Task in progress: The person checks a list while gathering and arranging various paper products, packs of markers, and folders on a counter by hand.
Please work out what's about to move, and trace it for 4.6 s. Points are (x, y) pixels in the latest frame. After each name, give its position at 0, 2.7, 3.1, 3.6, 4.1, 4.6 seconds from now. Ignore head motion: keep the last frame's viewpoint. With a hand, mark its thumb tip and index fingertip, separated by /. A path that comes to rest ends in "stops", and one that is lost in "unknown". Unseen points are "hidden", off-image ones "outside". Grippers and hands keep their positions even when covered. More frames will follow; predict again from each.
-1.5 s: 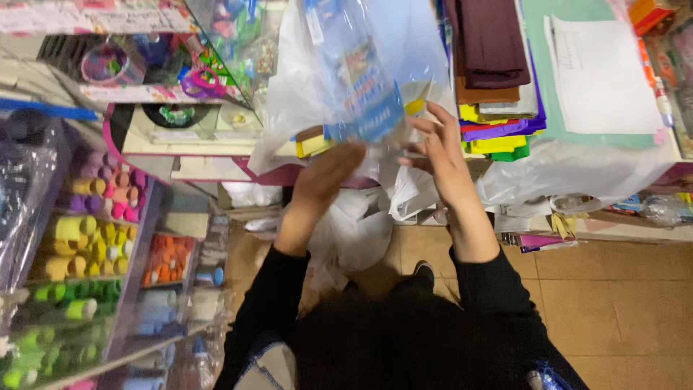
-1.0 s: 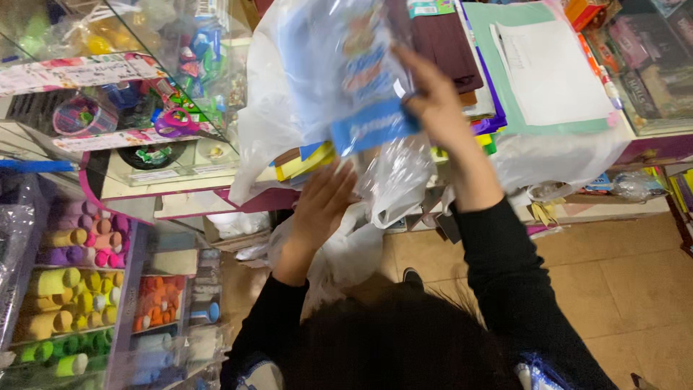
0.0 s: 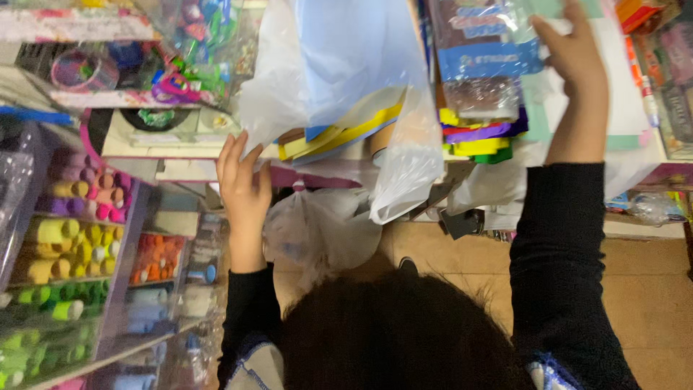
white plastic bag: (336, 87) (321, 119) (322, 112) (336, 85) stops
rolled blue and yellow sheets: (352, 65) hidden (344, 67) (359, 96) (354, 89) (344, 90)
left hand: (262, 162)/(261, 150) (242, 57)/(271, 48) (270, 93)/(266, 73) (310, 137)/(319, 115) (315, 176)/(310, 155) (255, 158)/(260, 154)
right hand: (538, 19)/outside (407, 183)/(413, 172) (406, 177)/(414, 148) (412, 178)/(428, 150) (435, 188)/(433, 167) (449, 203)/(462, 190)

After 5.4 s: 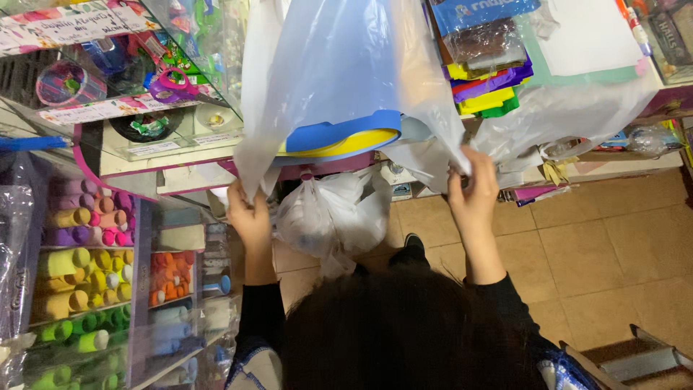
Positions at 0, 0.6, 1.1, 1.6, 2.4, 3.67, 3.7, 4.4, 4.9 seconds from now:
clear crepe paper wrapper with blue label: (483, 16) (483, 16) (483, 16) (483, 16) (483, 16) outside outside outside outside
white plastic bag: (341, 76) (349, 83) outside stops
maroon and brown crepe paper packs: (485, 38) (485, 38) (485, 38) (485, 38) (485, 38) outside outside outside outside
stack of purple and multicolored crepe paper: (492, 82) (492, 82) (492, 82) (504, 8) (489, 11) (500, 13) (499, 13) (504, 17) (533, 10)
left hand: (259, 191)/(244, 181) (320, 198)/(281, 190) (418, 162)/(378, 134) (465, 119)/(472, 128) (432, 45)/(429, 44) outside outside (461, 4)/outside outside
right hand: (452, 167)/(461, 149) (397, 206)/(388, 193) (563, 110)/(568, 100) (520, 36)/(519, 21) (520, 24)/(509, 26) outside outside outside outside

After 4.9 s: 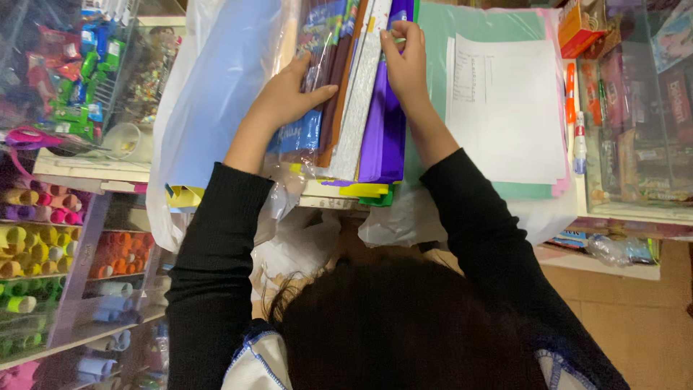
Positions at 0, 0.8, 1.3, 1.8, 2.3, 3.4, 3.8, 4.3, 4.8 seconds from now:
clear crepe paper wrapper with blue label: (317, 60) (317, 53) (309, 43) (297, 43) (300, 50) (302, 54) (313, 81) (309, 101) (300, 96)
maroon and brown crepe paper packs: (338, 67) (336, 59) (335, 43) (330, 43) (330, 50) (430, 66) (500, 96) (503, 105) (504, 106)
silver and gold crepe paper packs: (362, 89) (354, 94) (352, 98) (356, 92) (353, 103) stops
left hand: (335, 88)/(309, 52) (340, 102)/(317, 61) (348, 119)/(297, 51) (315, 105)/(296, 49) (318, 115)/(303, 61) (320, 97)/(303, 50) (352, 126)/(337, 81) (309, 210)/(312, 145) (256, 152)/(256, 118)
right hand: (385, 33)/(391, 26) (352, 25)/(362, 25) (352, 24)/(345, 26) (365, 44)/(379, 7) (327, 4)/outside (433, 46)/outside (510, 98)/(528, 60) (524, 101)/(544, 75) (413, 170)/(422, 133)

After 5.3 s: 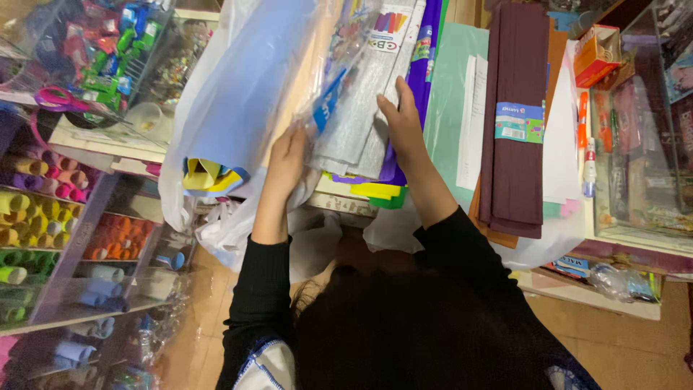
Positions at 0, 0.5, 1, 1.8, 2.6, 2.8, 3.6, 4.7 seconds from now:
clear crepe paper wrapper with blue label: (341, 65) (345, 56) (335, 65) (342, 65) (339, 64) (335, 65) (296, 61) (298, 64)
silver and gold crepe paper packs: (366, 92) (365, 92) (344, 86) (359, 94) (362, 99) (361, 101) (399, 88) (382, 75)
left hand: (300, 126)/(303, 118) (308, 126)/(322, 117) (305, 133)/(315, 120) (308, 134)/(320, 121) (305, 138)/(318, 123) (304, 138)/(317, 122) (264, 119)/(257, 92) (270, 123)/(264, 95)
right hand: (376, 97)/(400, 77) (380, 91)/(419, 74) (330, 92)/(368, 51) (372, 126)/(396, 84) (383, 43)/(405, 22) (374, 35)/(397, 3) (420, 10)/outside outside

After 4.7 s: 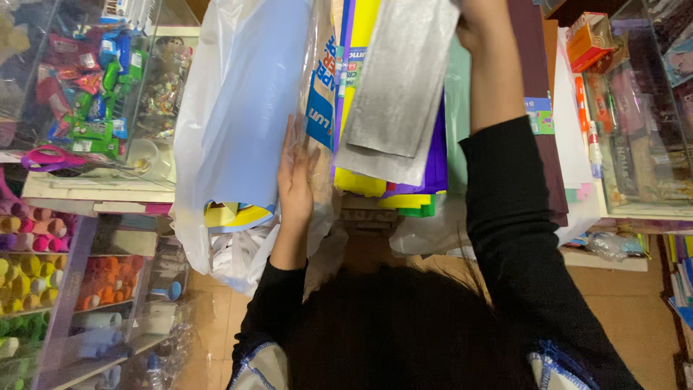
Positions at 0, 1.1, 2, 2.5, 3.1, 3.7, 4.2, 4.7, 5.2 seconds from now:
clear crepe paper wrapper with blue label: (321, 81) (490, 71) (560, 123) stops
silver and gold crepe paper packs: (401, 81) (388, 94) (388, 94) (380, 94) (363, 88) (360, 92) (365, 94) stops
left hand: (303, 150)/(289, 119) (400, 227)/(386, 191) (357, 119)/(335, 97) (347, 126)/(334, 96) (337, 125)/(335, 104) (335, 132)/(334, 106) stops
right hand: outside (524, 28)/(532, 12) (467, 96)/(472, 79) (413, 63)/(404, 67) (356, 46)/(400, 22) (366, 69)/(405, 35) (368, 75)/(407, 44) (369, 71)/(403, 39) (368, 64)/(405, 37)

